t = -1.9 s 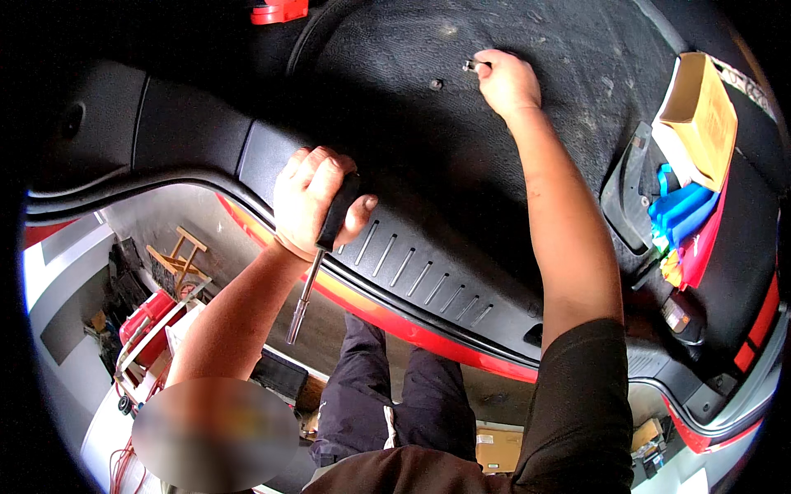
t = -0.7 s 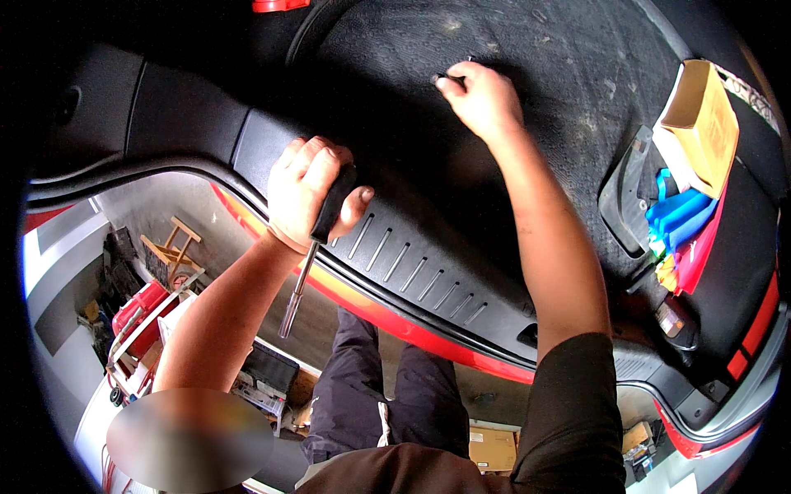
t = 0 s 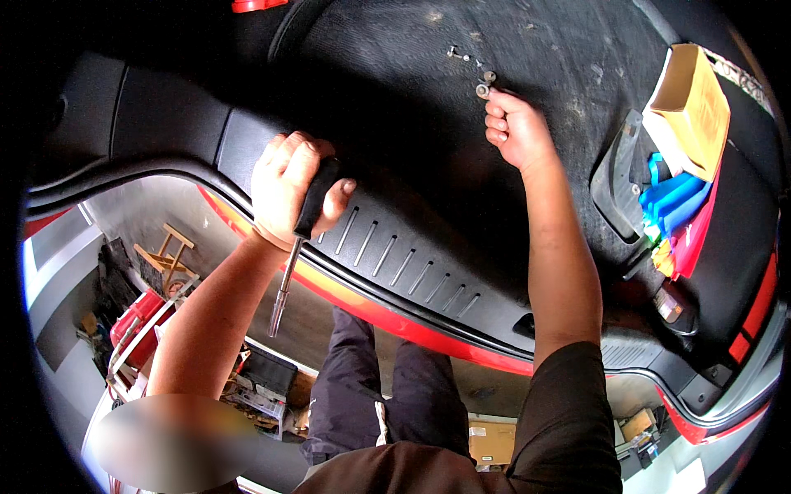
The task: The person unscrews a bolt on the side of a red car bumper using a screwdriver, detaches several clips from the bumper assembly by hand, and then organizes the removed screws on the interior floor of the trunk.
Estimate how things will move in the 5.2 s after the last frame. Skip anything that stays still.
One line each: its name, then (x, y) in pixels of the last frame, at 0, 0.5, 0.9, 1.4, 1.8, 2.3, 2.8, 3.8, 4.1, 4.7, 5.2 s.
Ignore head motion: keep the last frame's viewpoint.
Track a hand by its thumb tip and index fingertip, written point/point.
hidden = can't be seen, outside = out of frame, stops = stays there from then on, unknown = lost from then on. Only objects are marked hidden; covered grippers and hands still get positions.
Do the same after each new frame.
black-handled socket screwdriver: (302, 236) (301, 236) (298, 234) (295, 203) (422, 296) (563, 474) (621, 464) (703, 383) (726, 345) (731, 279) (739, 243)
small metal bolts: (483, 90) (490, 118) hidden hidden hidden hidden hidden (695, 422) (709, 382) hidden hidden
left hand: (345, 181)/(329, 153) (340, 181)/(326, 152) (340, 179)/(325, 155) (342, 152)/(327, 135) (431, 297)/(431, 293) (548, 481)/(548, 479) (615, 467)/(616, 467) (701, 387)/(702, 382) (719, 354)/(720, 353) (732, 283)/(727, 283) (741, 247)/(737, 252)
right hand: (489, 92)/(485, 95) (492, 114)/(492, 111) (550, 213)/(548, 201) (482, 374)/(470, 376) (471, 440)/(464, 440) (525, 472)/(519, 471) (565, 465)/(565, 463) (697, 422)/(701, 415) (712, 380)/(714, 374) (732, 307)/(730, 305) (773, 226)/(772, 221)

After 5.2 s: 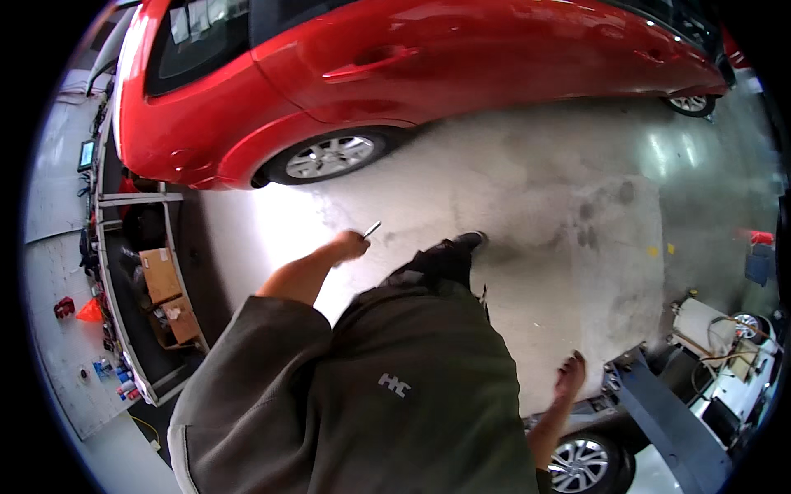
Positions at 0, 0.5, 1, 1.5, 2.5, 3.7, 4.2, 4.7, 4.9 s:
black-handled socket screwdriver: (368, 232) (528, 174) (634, 169) (737, 158) hidden (746, 113) (738, 133) stops
left hand: (370, 243)/(363, 249) (538, 184)/(526, 189) (638, 169)/(635, 176) (738, 158)/(736, 162) unknown
right hand: (572, 360)/(574, 352) (619, 344)/(619, 338) (679, 308)/(678, 303) (703, 285)/(701, 281) (765, 194)/(763, 192) (747, 111)/(748, 115) (708, 107)/(708, 111) stops

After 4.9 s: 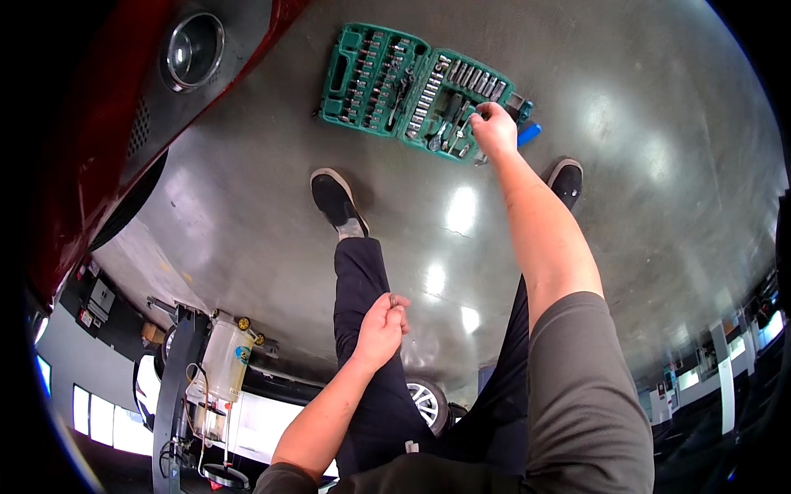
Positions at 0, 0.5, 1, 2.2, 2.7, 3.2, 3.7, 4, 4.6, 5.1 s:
black-handled socket screwdriver: (393, 301) (410, 311) (421, 267) (413, 260) (405, 281) (404, 283) (386, 278) (392, 286) (405, 278) (404, 271)
ratchet wrench with dark grip: (446, 120) (442, 125) (452, 169) (418, 230) (409, 249) (407, 249) (402, 224) (418, 227) (415, 245) (421, 238)
deep chrome socket: hidden hidden hidden hidden hidden (469, 80) (434, 188) (424, 208) (464, 178) (449, 186)
left hand: (397, 307)/(406, 306) (417, 312)/(424, 307) (426, 228)/(433, 218) (402, 208)/(409, 192) (407, 235)/(411, 216) (410, 242)/(415, 224) (412, 230)/(416, 205) (422, 234)/(429, 209) (412, 231)/(415, 214) (402, 217)/(413, 201)
right hand: (473, 117)/(479, 112) (448, 106)/(464, 108) (466, 186)/(473, 198) (430, 253)/(435, 253) (469, 107)/(476, 89) (467, 87)/(478, 88) (430, 159)/(429, 177) (424, 181)/(425, 199) (457, 160)/(461, 172) (453, 169)/(448, 182)

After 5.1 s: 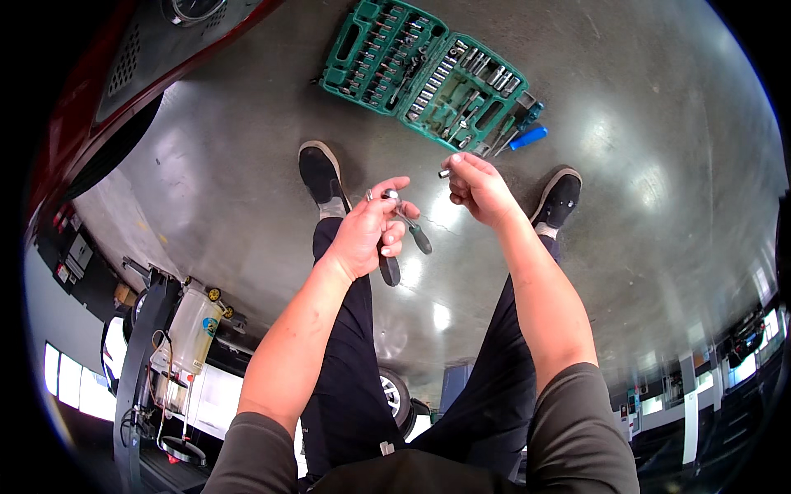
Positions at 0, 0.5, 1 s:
ratchet wrench with dark grip: (409, 224) (406, 249) (405, 252)
deep chrome socket: (446, 173) (427, 199) (412, 213)
left hand: (391, 198)/(406, 183) (417, 214)/(410, 209) (420, 218)/(407, 219)
right hand: (454, 154)/(446, 168) (428, 195)/(429, 198) (422, 219)/(422, 211)

